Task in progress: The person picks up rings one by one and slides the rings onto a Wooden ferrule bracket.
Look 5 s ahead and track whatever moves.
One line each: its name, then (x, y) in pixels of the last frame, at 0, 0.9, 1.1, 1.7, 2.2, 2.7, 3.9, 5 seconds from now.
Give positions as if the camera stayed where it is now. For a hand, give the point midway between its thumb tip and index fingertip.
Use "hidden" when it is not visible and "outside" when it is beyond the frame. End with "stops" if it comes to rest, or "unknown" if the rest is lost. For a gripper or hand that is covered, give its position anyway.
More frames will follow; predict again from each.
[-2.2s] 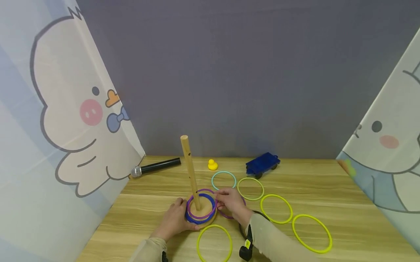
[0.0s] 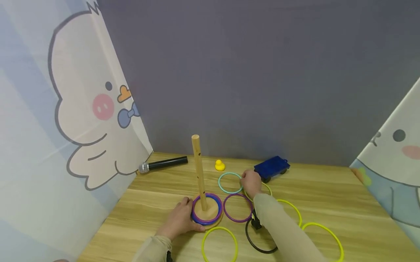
light turquoise plastic ring: (230, 183) (232, 183) (235, 180) (243, 184) (253, 193) (253, 192) (214, 153) (205, 160)
right hand: (244, 184) (246, 185) (247, 180) (258, 184) (268, 191) (270, 189) (234, 147) (222, 155)

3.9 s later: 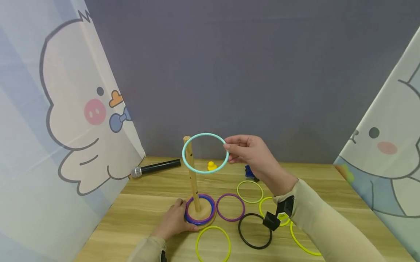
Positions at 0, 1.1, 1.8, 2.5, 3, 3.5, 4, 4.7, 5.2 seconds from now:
light turquoise plastic ring: (205, 153) (198, 160) (199, 184) (201, 204) (201, 206) (201, 209) stops
right hand: (224, 146) (213, 155) (213, 181) (213, 201) (212, 205) (217, 219) (224, 240) (228, 248) (231, 250)

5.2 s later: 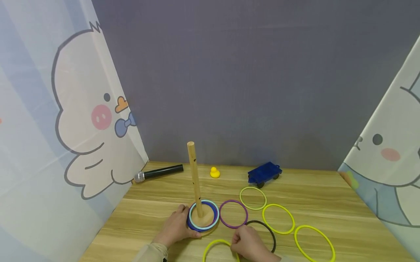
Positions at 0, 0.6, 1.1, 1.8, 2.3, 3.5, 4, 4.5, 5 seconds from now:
yellow plastic ring: (221, 255) (226, 251) (231, 231) (228, 193) (220, 175) (200, 156) (199, 163) (201, 174) (202, 188)
right hand: (234, 257) (239, 249) (245, 226) (246, 192) (239, 171) (218, 151) (216, 160) (217, 172) (217, 185)

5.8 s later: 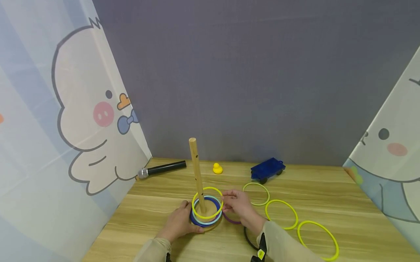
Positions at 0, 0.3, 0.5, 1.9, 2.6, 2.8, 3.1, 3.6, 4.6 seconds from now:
yellow plastic ring: (208, 203) (207, 208) (207, 210) stops
right hand: (221, 200) (220, 206) (219, 209) (276, 223) (330, 244) (334, 246) (336, 248) (337, 250) unknown

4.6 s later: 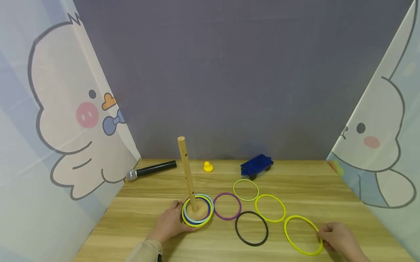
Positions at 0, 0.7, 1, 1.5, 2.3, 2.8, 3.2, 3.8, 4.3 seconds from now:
yellow plastic ring: hidden (298, 229) (289, 222) (273, 210) (253, 198) (242, 193) (235, 189) (227, 181) (219, 171)

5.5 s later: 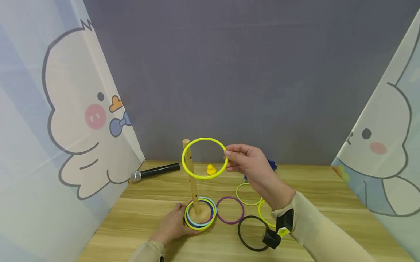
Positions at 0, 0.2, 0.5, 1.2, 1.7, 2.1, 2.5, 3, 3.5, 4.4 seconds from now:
yellow plastic ring: (205, 158) (199, 153) (195, 150) (191, 152) (194, 158) (198, 171) (199, 185) (201, 202) (200, 209) (200, 210)
right hand: (225, 153) (220, 149) (215, 147) (210, 147) (210, 155) (213, 168) (214, 183) (214, 200) (213, 207) (232, 208)

